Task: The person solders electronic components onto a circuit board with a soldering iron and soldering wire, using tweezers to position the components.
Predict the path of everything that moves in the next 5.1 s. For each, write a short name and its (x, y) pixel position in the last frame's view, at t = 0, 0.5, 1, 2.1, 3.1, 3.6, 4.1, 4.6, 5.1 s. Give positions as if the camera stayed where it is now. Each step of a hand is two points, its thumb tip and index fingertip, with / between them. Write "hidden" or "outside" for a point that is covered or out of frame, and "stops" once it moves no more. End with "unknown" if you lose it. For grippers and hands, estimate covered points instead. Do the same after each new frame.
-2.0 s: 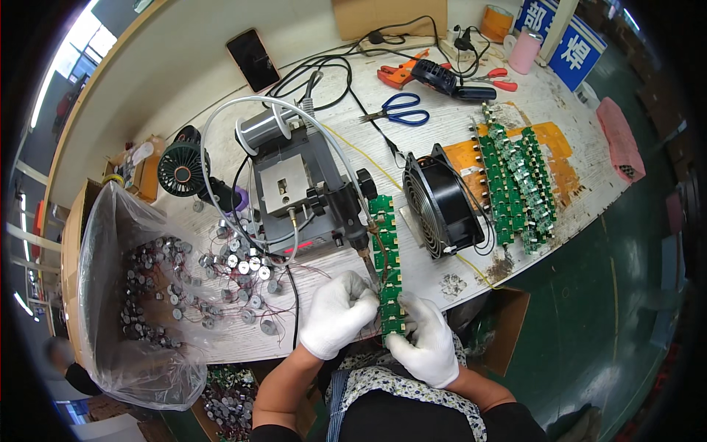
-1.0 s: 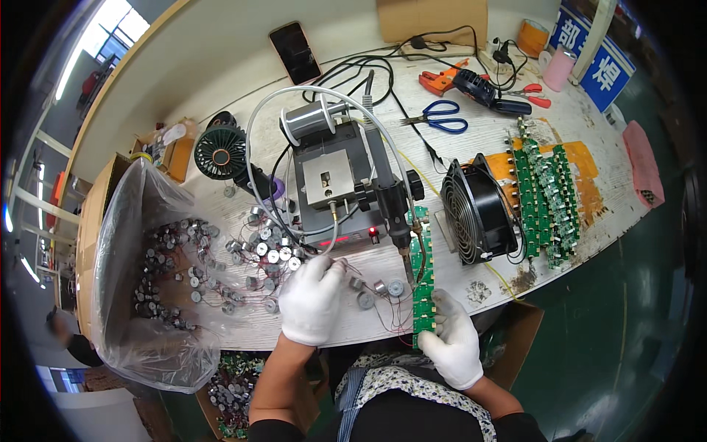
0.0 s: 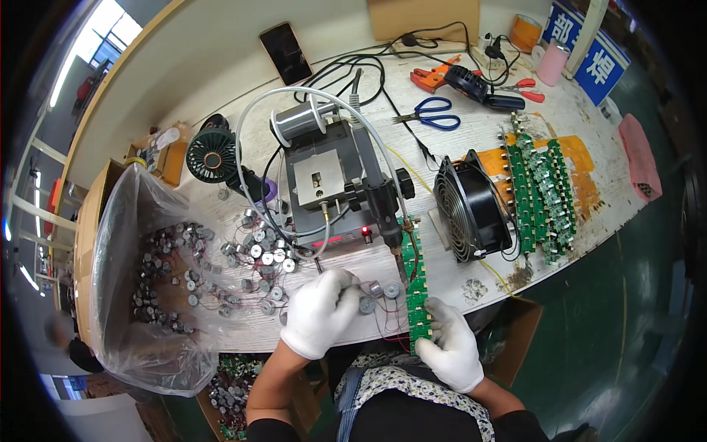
left hand: (354, 289)/(351, 285) (397, 314)/(388, 309) (394, 314)/(388, 311) (393, 295)/(390, 299) (394, 291)/(387, 293) stops

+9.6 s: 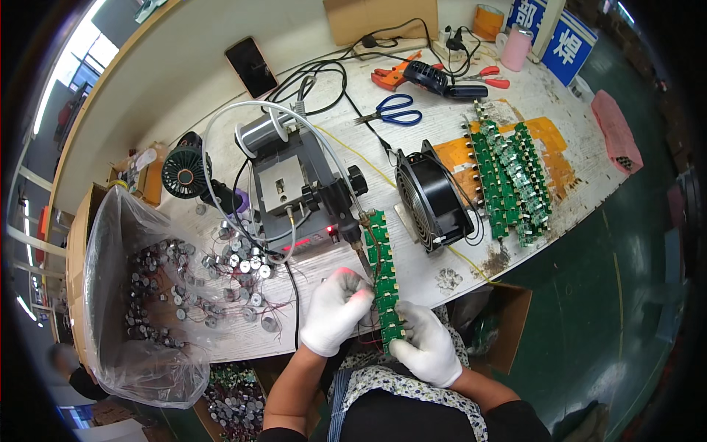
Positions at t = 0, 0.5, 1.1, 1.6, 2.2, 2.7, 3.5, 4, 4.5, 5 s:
green circuit board strip: (384, 282) (388, 288) (392, 299) (386, 299) (386, 299) (380, 300) (405, 292) (398, 294) (378, 301) (376, 303)
small round metal component with wires: (270, 323) (270, 323) hidden hidden (261, 292) (314, 284) (310, 285) (301, 287) (362, 326) hidden
left hand: (368, 293)/(364, 292) (370, 302)/(366, 301) (307, 308)/(305, 303) (273, 315)/(268, 308) (269, 298)/(267, 291) (321, 299)/(322, 290) (252, 295)/(240, 286) (312, 294)/(301, 271) (367, 335)/(357, 306) (333, 308)/(334, 300)
right hand: (392, 344)/(396, 306) (396, 332)/(402, 289) (404, 318)/(409, 285) (396, 324)/(395, 297) (396, 323)/(395, 296) (394, 324)/(393, 299) (415, 319)/(413, 299) (405, 322)/(404, 308) (390, 328)/(388, 317) (390, 324)/(386, 318)

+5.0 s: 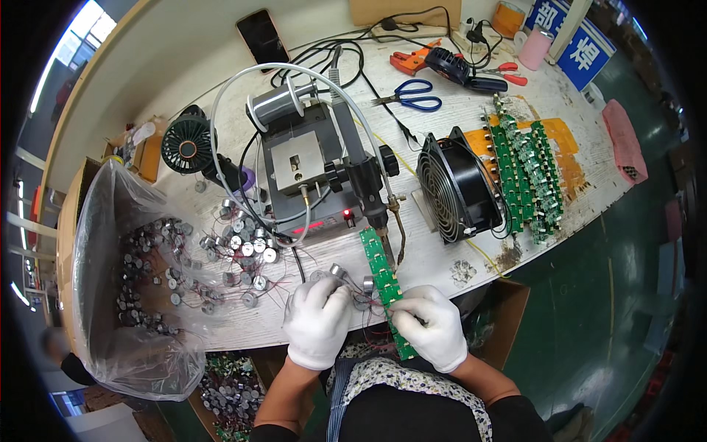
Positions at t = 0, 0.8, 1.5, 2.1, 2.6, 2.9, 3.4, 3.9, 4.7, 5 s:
green circuit board strip: (388, 293) (400, 288) (397, 290) (398, 290) (400, 282) (402, 279) (401, 279) (401, 279) (400, 282) (399, 285)
left hand: (341, 297)/(344, 289) (380, 306)/(375, 300) (380, 297)/(372, 294) (378, 286)/(374, 289) (380, 276)/(375, 277) (383, 273)/(377, 271) (384, 274)/(379, 273) (383, 274)/(378, 275) (381, 274)/(376, 280) (381, 282)/(377, 284)
right hand: (401, 316)/(398, 309) (408, 315)/(408, 292) (405, 323)/(407, 297) (402, 324)/(408, 298) (401, 315)/(407, 290) (402, 314)/(410, 288) (401, 312)/(410, 287) (402, 312)/(410, 287) (403, 313)/(409, 288) (403, 318)/(408, 294)

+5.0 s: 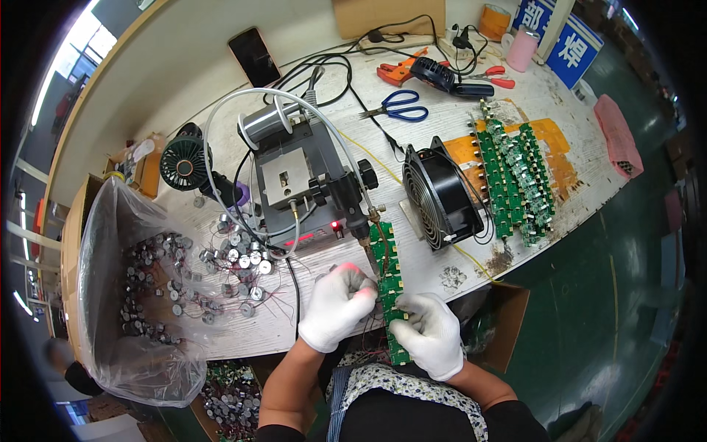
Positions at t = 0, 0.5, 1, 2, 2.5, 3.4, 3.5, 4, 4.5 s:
green circuit board strip: (390, 293) (390, 292) (391, 290) (390, 295) (389, 294) (389, 295) (389, 296) (403, 299) (401, 305)
left hand: (371, 290)/(368, 292) (370, 289)/(366, 290) (371, 288)/(365, 290) (371, 289)/(368, 290) (370, 285)/(366, 288) (371, 289)/(366, 293) (370, 292)/(365, 295) (365, 306)/(364, 303) (259, 299)/(256, 286)
right hand: (394, 324)/(399, 301) (394, 324)/(398, 301) (398, 324)/(403, 301) (397, 322)/(398, 300) (397, 323)/(397, 299) (395, 323)/(399, 300) (396, 327)/(401, 302) (409, 309)/(417, 269) (405, 313)/(401, 305)

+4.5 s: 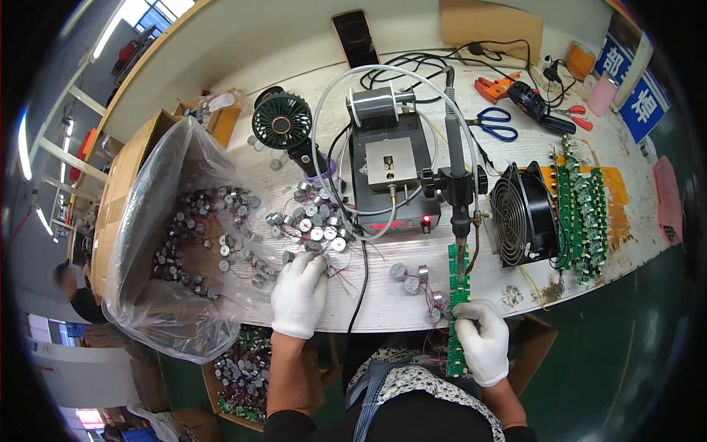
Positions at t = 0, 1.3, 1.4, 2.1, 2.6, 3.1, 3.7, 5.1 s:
left hand: (321, 274)/(322, 260) (398, 308)/(404, 300) (392, 297)/(399, 288) (435, 319)/(433, 312) (431, 316)/(426, 311) (436, 308)/(433, 306) (437, 298)/(433, 296) (439, 287)/(430, 289)
right hand: (461, 320)/(460, 311) (452, 323)/(451, 315) (451, 324)/(451, 316) (457, 324)/(458, 307) (456, 328)/(460, 306) (453, 331)/(457, 311) (449, 335)/(456, 319) (451, 322)/(458, 307)

